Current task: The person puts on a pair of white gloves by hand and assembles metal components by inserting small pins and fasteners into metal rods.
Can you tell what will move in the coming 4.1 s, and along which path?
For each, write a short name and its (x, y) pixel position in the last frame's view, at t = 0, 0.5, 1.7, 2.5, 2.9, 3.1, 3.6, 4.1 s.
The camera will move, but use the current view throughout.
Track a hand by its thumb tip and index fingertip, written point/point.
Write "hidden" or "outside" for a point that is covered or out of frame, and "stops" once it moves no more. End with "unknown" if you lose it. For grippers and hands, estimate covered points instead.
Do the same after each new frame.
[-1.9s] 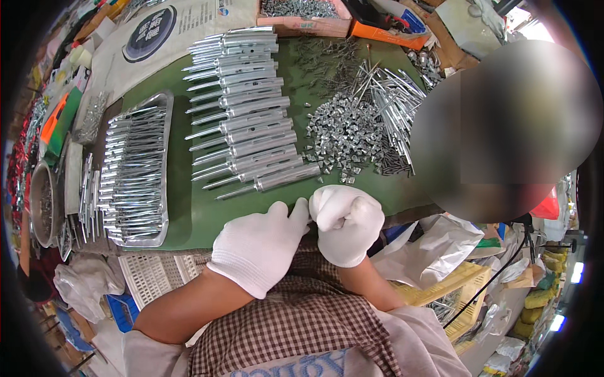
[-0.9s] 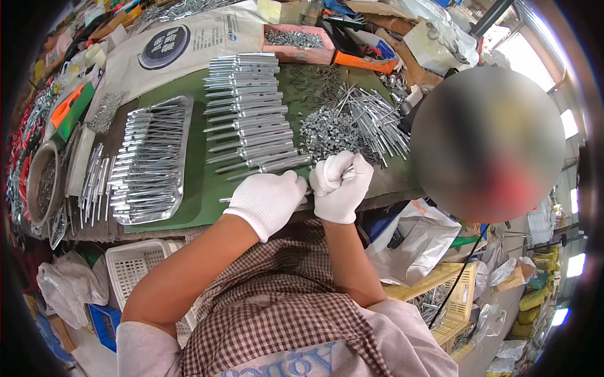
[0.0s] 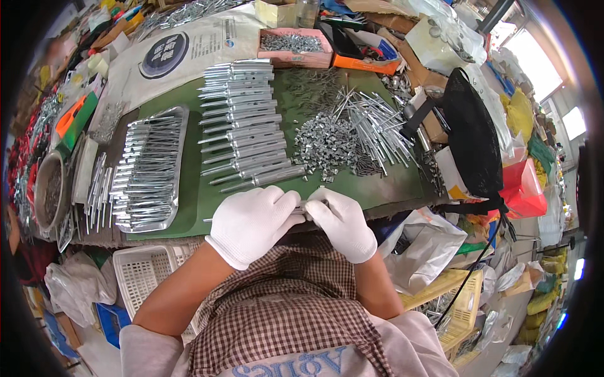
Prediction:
silver metal tube with sliding rod: (274, 212) (245, 242) hidden hidden hidden hidden hidden hidden
silver metal tube with sliding rod: (271, 178) (271, 178) (280, 201) (280, 218) (278, 214) (281, 213) stops
small steel punch tool: (321, 203) (331, 217) (335, 201) (331, 215) (353, 196) (338, 171) (328, 170) (315, 212)
left hand: (294, 219)/(292, 202) (259, 250)/(254, 236) (279, 210)/(291, 187) (283, 223)/(297, 205) (279, 222)/(291, 209) (281, 217)/(289, 210) (283, 216)/(289, 208) (286, 221)/(291, 211)
right hand: (307, 204)/(307, 209) (311, 212)/(317, 212) (331, 199)/(314, 193) (313, 216)/(311, 208) (339, 198)/(339, 188) (337, 178)/(340, 170) (330, 176)/(333, 169) (309, 212)/(312, 205)

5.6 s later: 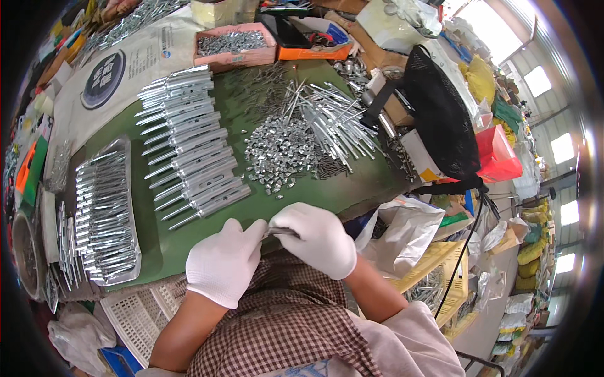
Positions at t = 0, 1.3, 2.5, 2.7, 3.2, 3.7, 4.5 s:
silver metal tube with sliding rod: (247, 240) (235, 237) hidden hidden hidden hidden hidden
silver metal tube with sliding rod: (217, 205) (217, 205) (217, 205) (211, 204) (220, 229) (234, 241) (243, 238)
small steel punch tool: (283, 232) hidden (300, 213) (321, 205) (287, 216) (288, 220) (305, 179)
left hand: (254, 245)/(257, 232) (248, 241)/(251, 225) (181, 295)/(172, 274) (226, 216)/(220, 203) (234, 236)/(233, 214) (235, 247)/(243, 225) (244, 240)/(251, 230)
right hand: (283, 232)/(276, 226) (263, 203)/(269, 214) (297, 196)/(287, 205) (313, 204)/(296, 189) (281, 217)/(262, 210) (270, 226)/(268, 229) (303, 182)/(306, 175)

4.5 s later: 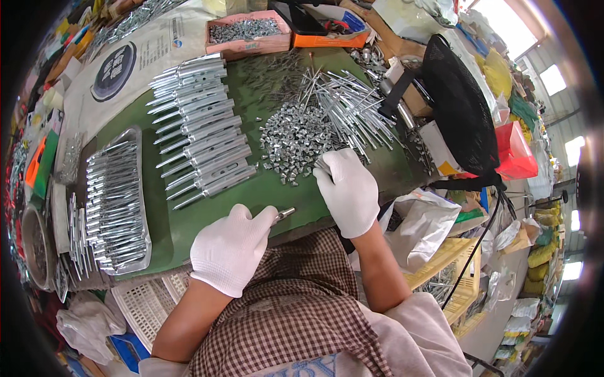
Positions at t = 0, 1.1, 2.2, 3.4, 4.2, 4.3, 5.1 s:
silver metal tube with sliding rod: (222, 186) (222, 186) (222, 186) (222, 186) (222, 186) (222, 186) (257, 225)
small steel punch tool: (324, 167) (326, 182) (291, 222) (329, 200) (315, 184) (320, 183) (313, 202)
left hand: (260, 229)/(267, 219) (261, 229)/(267, 218) (262, 234)/(272, 211) (275, 223)/(273, 214) (200, 281)/(192, 254) (222, 246)/(214, 218) (267, 234)/(268, 201)
right hand: (321, 170)/(325, 163) (315, 184)/(315, 175) (295, 225)/(286, 215) (332, 175)/(327, 211) (303, 187)/(288, 183) (308, 185)/(289, 179) (300, 204)/(280, 206)

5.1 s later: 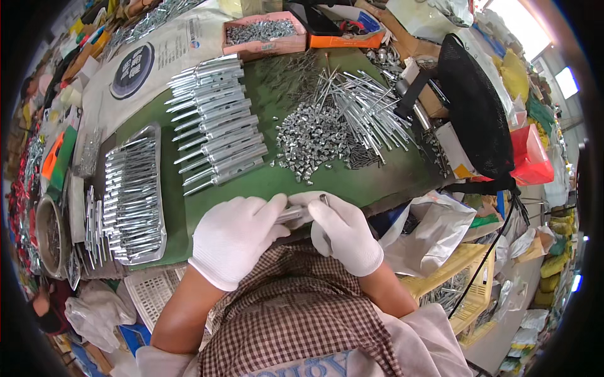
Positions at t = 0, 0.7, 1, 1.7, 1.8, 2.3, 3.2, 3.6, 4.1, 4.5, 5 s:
small steel punch tool: (325, 202) (328, 205) (344, 170) (338, 191) (337, 172) (319, 180) (317, 216) (315, 214) (338, 184) (335, 203) (344, 191)
left hand: (279, 232)/(281, 199) (270, 229)/(282, 213) (277, 228)/(285, 219) (278, 227)/(287, 215) (277, 227)/(286, 216) (279, 227)/(285, 216) (281, 229)/(287, 216) (281, 230)/(291, 210) (277, 232)/(290, 209) (285, 231)/(280, 214) (289, 231)/(289, 205)
right hand: (312, 203)/(293, 204) (308, 210)/(307, 207) (336, 174)/(343, 165) (322, 192)/(327, 185) (326, 178)/(333, 172) (312, 185)/(321, 178) (310, 216)/(311, 210) (309, 218)/(310, 208) (348, 157)/(336, 197) (340, 177)/(322, 216) (351, 169)/(339, 208)

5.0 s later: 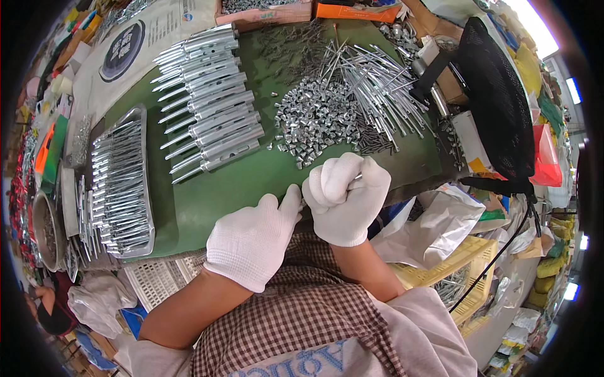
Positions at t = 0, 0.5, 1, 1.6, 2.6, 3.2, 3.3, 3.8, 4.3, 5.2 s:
small steel punch tool: (353, 182) (337, 184) (327, 209) (342, 190) (358, 204) (362, 206) (368, 189) (331, 178) (328, 209) (351, 181)
small silver fastener: (311, 178) (311, 178) (311, 178) (311, 178) (311, 178) (311, 178) (311, 178) (306, 191) (300, 204) hidden
left hand: (289, 221)/(290, 192) (286, 218)/(289, 196) (289, 222)/(289, 189) (283, 221)/(286, 209) (276, 219)/(282, 197) (281, 223)/(286, 208) (278, 220)/(284, 207) (281, 218)/(285, 204) (280, 219)/(288, 202) (277, 224)/(295, 195)
right hand: (362, 157)/(346, 201) (335, 162)/(325, 205) (310, 205)/(309, 199) (327, 191)/(326, 180) (319, 202)/(317, 192) (334, 198)/(336, 185) (343, 185)/(347, 172) (318, 179)/(321, 173) (316, 205)/(307, 199) (366, 145)/(339, 191)

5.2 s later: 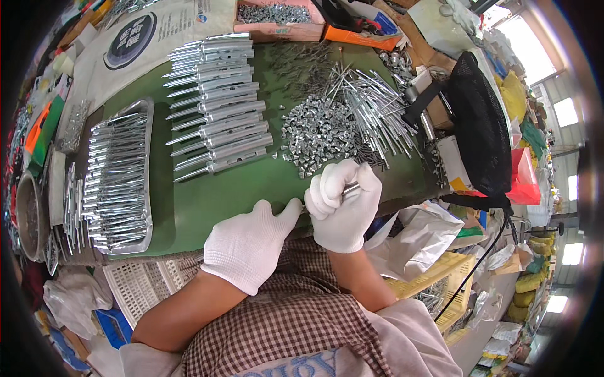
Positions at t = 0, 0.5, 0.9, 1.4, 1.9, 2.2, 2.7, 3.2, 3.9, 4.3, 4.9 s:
silver metal tube with sliding rod: (275, 224) (266, 235) (180, 274) hidden hidden hidden hidden hidden hidden hidden hidden
silver metal tube with sliding rod: (229, 162) (229, 162) (229, 162) (224, 159) (225, 168) (231, 179) (255, 193) (268, 214) (265, 222) stops
small steel punch tool: (351, 190) (338, 207) (360, 197) (325, 193) (319, 186) (310, 190) (316, 186) (324, 198) (342, 174) (311, 145) (337, 195)
left hand: (274, 229)/(293, 203) (280, 224)/(280, 216) (191, 277)/(184, 256) (242, 168)/(241, 144) (246, 167)/(243, 154) (250, 187)/(253, 168) (274, 200)/(275, 184) (273, 220)/(288, 191) (269, 226)/(279, 216) stops
right hand: (366, 160)/(339, 199) (329, 190)/(328, 222) (358, 177)/(351, 203) (316, 185)/(296, 163) (303, 187)/(284, 180) (295, 192)/(277, 186) (310, 188)/(293, 179) (311, 201)/(302, 204) (330, 175)/(328, 171) (316, 151)/(321, 147) (323, 193)/(326, 184)

